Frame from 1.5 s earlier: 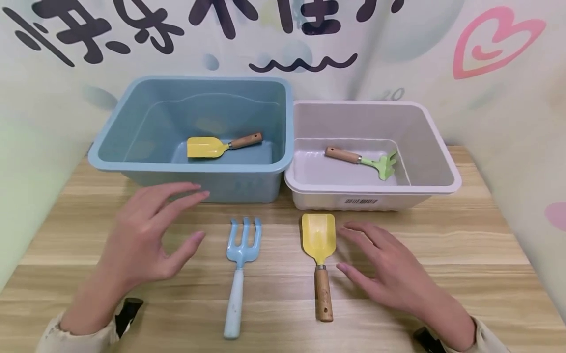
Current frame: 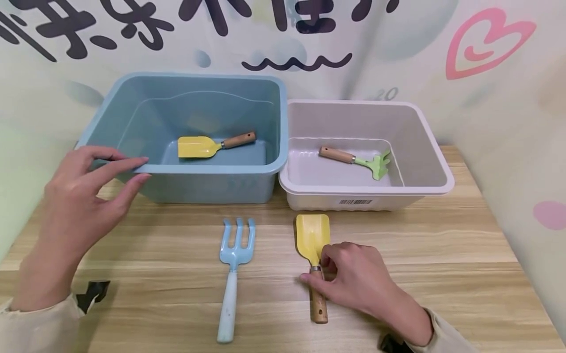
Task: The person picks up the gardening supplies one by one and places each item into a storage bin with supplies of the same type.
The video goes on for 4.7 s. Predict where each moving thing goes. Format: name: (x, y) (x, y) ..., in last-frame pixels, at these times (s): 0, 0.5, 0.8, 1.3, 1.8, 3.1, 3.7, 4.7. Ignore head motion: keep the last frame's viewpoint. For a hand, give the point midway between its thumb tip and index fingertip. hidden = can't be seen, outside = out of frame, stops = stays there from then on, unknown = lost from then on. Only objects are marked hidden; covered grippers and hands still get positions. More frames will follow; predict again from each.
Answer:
yellow trowel with wooden handle: (315, 259) (317, 258) (318, 260) (320, 259) (320, 256) (347, 219) (344, 175) (301, 124)
right hand: (313, 275) (317, 274) (320, 274) (324, 270) (322, 260) (347, 227) (348, 182) (306, 129)

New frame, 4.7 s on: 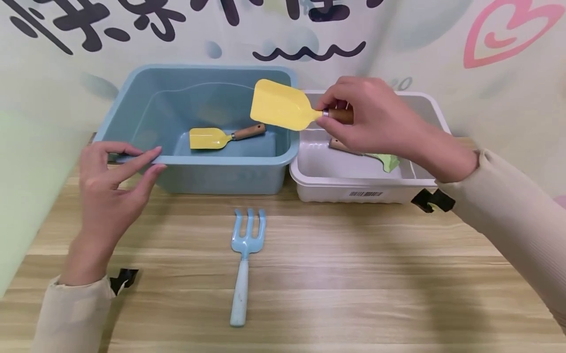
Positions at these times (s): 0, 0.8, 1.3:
yellow trowel with wooden handle: (312, 115) (293, 87) (271, 75)
right hand: (318, 120) (299, 91) (277, 78)

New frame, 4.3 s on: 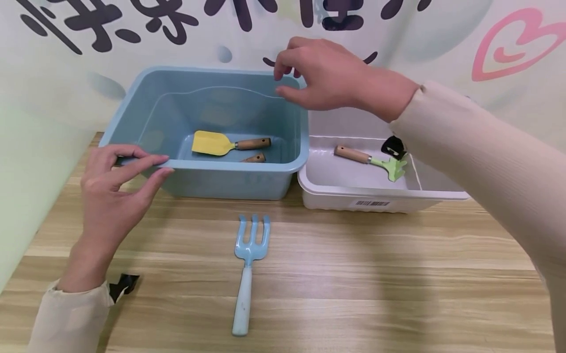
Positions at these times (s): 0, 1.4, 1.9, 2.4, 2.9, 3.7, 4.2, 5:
left hand: (166, 168) (166, 168) (168, 168) (168, 167) (167, 167) (232, 227) (250, 252) (251, 275)
right hand: (278, 87) (383, 149) (409, 171) (429, 192) (425, 195) stops

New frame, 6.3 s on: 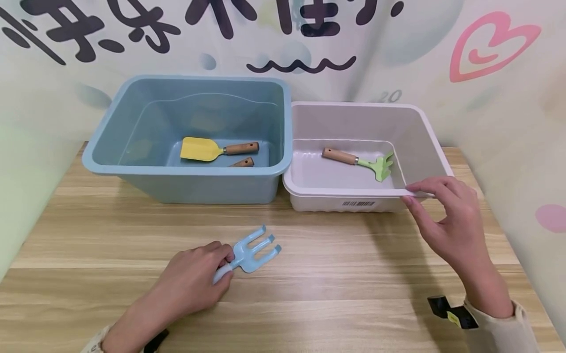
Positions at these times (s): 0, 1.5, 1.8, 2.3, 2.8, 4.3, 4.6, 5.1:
light blue garden fork: (234, 264) (242, 254) (245, 251) (246, 244) (252, 234) (306, 146) (320, 137) (338, 129)
left hand: (229, 270) (243, 259) (246, 256) (248, 248) (255, 240) (306, 152) (319, 143) (338, 134)

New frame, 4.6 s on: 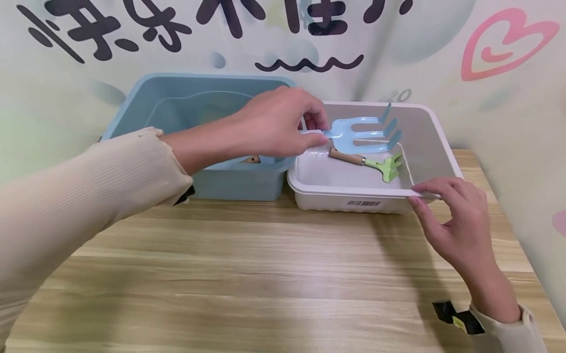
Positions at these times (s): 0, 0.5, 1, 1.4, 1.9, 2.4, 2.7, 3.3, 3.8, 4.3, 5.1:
light blue garden fork: (325, 134) (343, 127) (351, 120) (362, 115) (366, 179) stops
left hand: (324, 141) (343, 132) (351, 124) (362, 120) (362, 94) (340, 90) (327, 97) (308, 107) (281, 132) (238, 144) (254, 199)

